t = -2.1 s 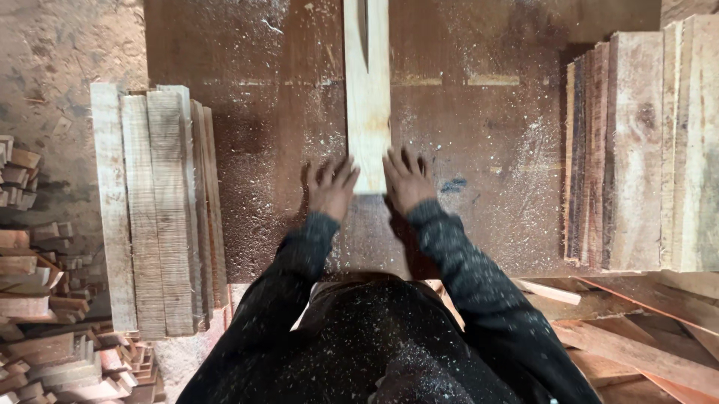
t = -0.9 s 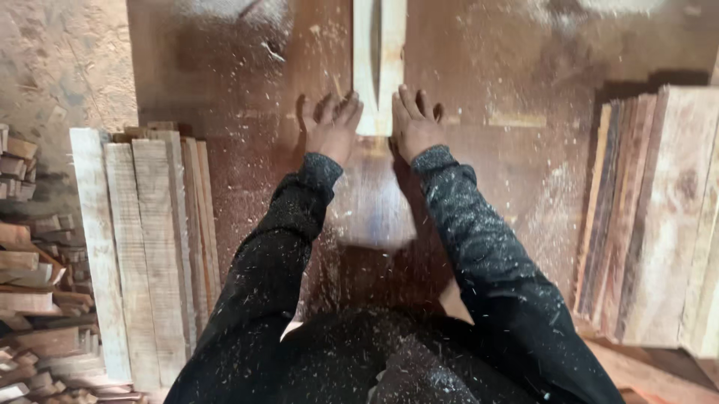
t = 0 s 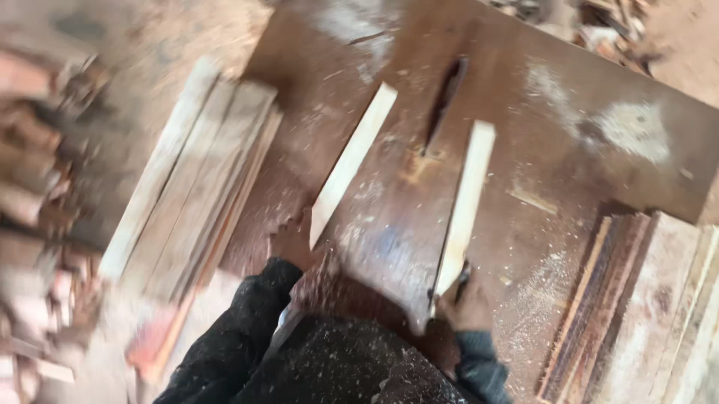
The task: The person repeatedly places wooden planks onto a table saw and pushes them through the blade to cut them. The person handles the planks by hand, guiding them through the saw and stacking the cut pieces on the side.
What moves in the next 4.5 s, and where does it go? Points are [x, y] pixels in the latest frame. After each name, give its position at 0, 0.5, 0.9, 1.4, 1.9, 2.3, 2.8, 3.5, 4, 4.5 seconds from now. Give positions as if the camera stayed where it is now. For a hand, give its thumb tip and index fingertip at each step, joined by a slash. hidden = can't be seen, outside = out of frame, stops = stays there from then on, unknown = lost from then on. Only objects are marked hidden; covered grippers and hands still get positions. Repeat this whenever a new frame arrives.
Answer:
pale wooden plank, cut to a strip: [352, 164] [276, 182] [186, 128] [196, 117] [202, 99] [176, 125] stops
pale wooden strip with a knot: [465, 209] [405, 254] [212, 173] [211, 133] [215, 118] [197, 144] stops
gray-streaked wooden plank, cut to a strip: [701, 337] [701, 337] [701, 337] [701, 337] outside [570, 296] [385, 250] [397, 235] [414, 205] [421, 192]
left hand: [327, 232]/[310, 199] [255, 250]/[245, 221] [176, 181]/[167, 151] [216, 179]/[179, 135] [211, 160]/[177, 112] [300, 224]/[278, 182] [332, 329]/[356, 282] [339, 308]/[358, 263] [353, 286]/[373, 235] [356, 266]/[371, 238]
right hand: [434, 285]/[472, 256] [397, 283]/[414, 258] [220, 205]/[233, 191] [472, 305]/[492, 293] outside [492, 349]/[545, 350] [341, 331]/[374, 288] [362, 325]/[391, 280] [377, 298]/[405, 251] [386, 283]/[406, 248]

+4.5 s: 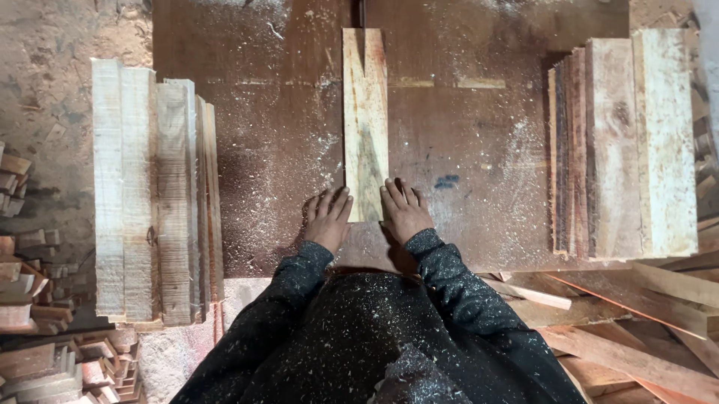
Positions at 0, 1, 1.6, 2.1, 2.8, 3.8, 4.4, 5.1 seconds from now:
gray-streaked wooden plank, cut to a strip: [365, 126] [363, 97] [364, 106] [359, 90] [357, 61] [360, 28] [351, 1] [299, 98]
left hand: [350, 226]/[350, 195] [360, 202]/[345, 166] [359, 210]/[346, 180] [356, 194]/[346, 166] [349, 160]/[344, 130] [342, 112]/[343, 80] [324, 83]/[329, 51] [297, 201]/[274, 170]
right hand: [383, 225]/[384, 185] [372, 196]/[377, 162] [373, 205]/[384, 174] [376, 188]/[382, 160] [379, 153]/[379, 125] [377, 105]/[378, 74] [379, 75]/[379, 49] [422, 208]/[438, 183]

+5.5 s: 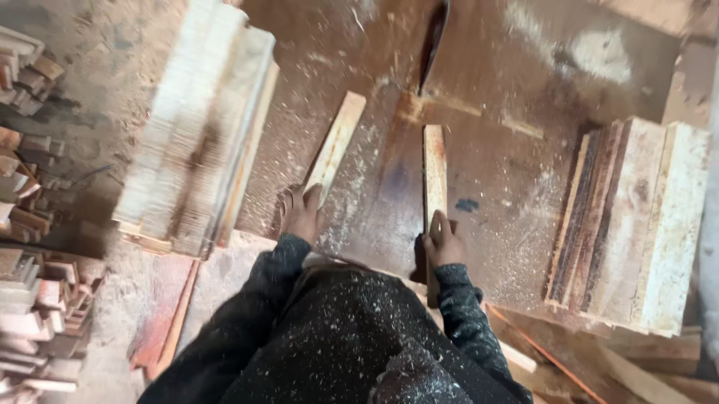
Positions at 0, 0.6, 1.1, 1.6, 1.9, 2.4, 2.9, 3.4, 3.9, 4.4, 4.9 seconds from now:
gray-streaked wooden plank, cut to a strip: [330, 159] [229, 119] [212, 129] [253, 126] stops
gray-streaked wooden strip with reddish tip: [435, 204] [345, 176] [268, 159] [188, 158] [199, 148] [197, 112] [179, 89] [191, 96] stops
pale brown-speckled wooden plank: [675, 228] [675, 228] [675, 228] [675, 228] [675, 228] outside [669, 214] [432, 194] [416, 178] [416, 173] [421, 149]
left hand: [320, 214]/[315, 187] [237, 180]/[246, 153] [223, 172]/[210, 148] [204, 188]/[178, 140] [219, 180]/[190, 137] [205, 142]/[162, 116] [186, 106]/[147, 83] [289, 167]/[264, 136] [380, 272]/[386, 228] [379, 262]/[385, 220] [385, 240]/[392, 198]
right hand: [426, 240]/[441, 215] [348, 200]/[358, 173] [270, 175]/[290, 146] [255, 245]/[252, 225] [461, 277]/[469, 256] [663, 287]/outside [617, 274]/[663, 269] [390, 267]/[427, 234] [393, 279]/[415, 231] [408, 272]/[424, 226] [414, 252]/[429, 202]

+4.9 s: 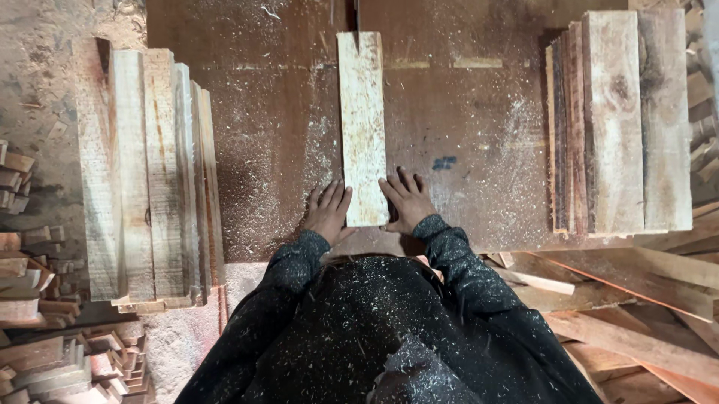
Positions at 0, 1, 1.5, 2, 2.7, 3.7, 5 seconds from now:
pale brown-speckled wooden plank: [363, 129] [384, 123] outside outside [362, 222] [386, 180] [346, 160]
left hand: [356, 230]/[347, 187] [374, 198]/[346, 149] outside outside [359, 225]/[361, 202] [352, 255]/[356, 228] [350, 230]/[348, 192]
right hand: [386, 232]/[383, 178] [385, 200]/[417, 135] unknown

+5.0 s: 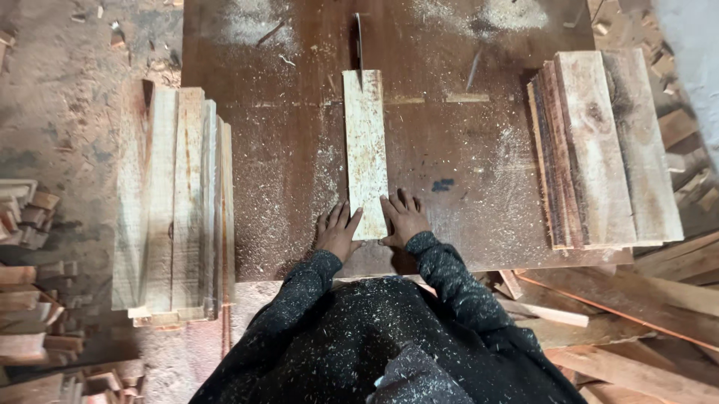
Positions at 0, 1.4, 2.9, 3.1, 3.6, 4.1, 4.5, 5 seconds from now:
pale brown-speckled wooden plank: [365, 155] [364, 132] [366, 120] [369, 113] [360, 187] [336, 237] [376, 205] [394, 196]
left hand: [361, 245]/[359, 209] [361, 223]/[359, 188] [354, 172]/[338, 159] [358, 153]/[336, 135] [345, 246]/[342, 249] [276, 268]/[265, 255] [317, 206]/[325, 177] [358, 288]/[352, 248]
right hand: [384, 247]/[384, 198] [383, 224]/[383, 177] [399, 178]/[412, 148] [406, 160]/[418, 137] [388, 249]/[404, 215] [384, 231]/[387, 196] [411, 258]/[415, 235] [410, 282]/[420, 244]

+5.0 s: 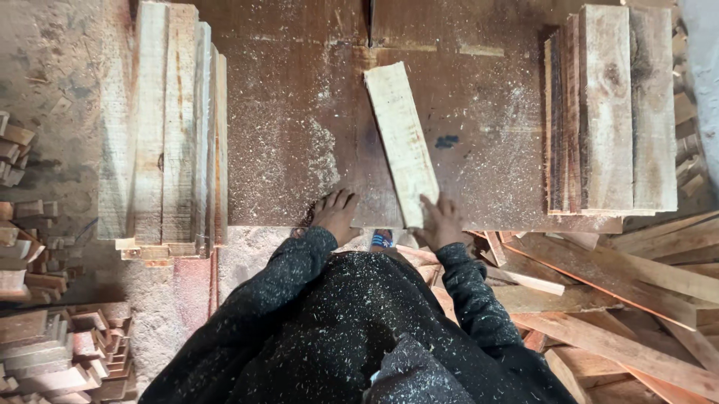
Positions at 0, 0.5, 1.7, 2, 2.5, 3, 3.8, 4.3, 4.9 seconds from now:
pale brown-speckled wooden plank: [402, 145] [371, 148] [375, 126] [373, 100] [374, 84] [372, 96] [373, 124] [374, 54] [369, 118]
left hand: [359, 232]/[356, 193] [356, 246]/[361, 202] [357, 223]/[361, 181] [355, 197]/[360, 156] [353, 182]/[360, 149] [355, 185]/[361, 151] [357, 220]/[359, 189] [353, 137]/[362, 104] [357, 211]/[357, 179]
right hand: [409, 231]/[423, 195] [384, 248]/[382, 205] [391, 220]/[387, 186] [391, 184]/[386, 160] [387, 176]/[386, 148] [388, 175]/[386, 151] [389, 216]/[386, 183] [390, 132]/[385, 107] [386, 204]/[383, 171]

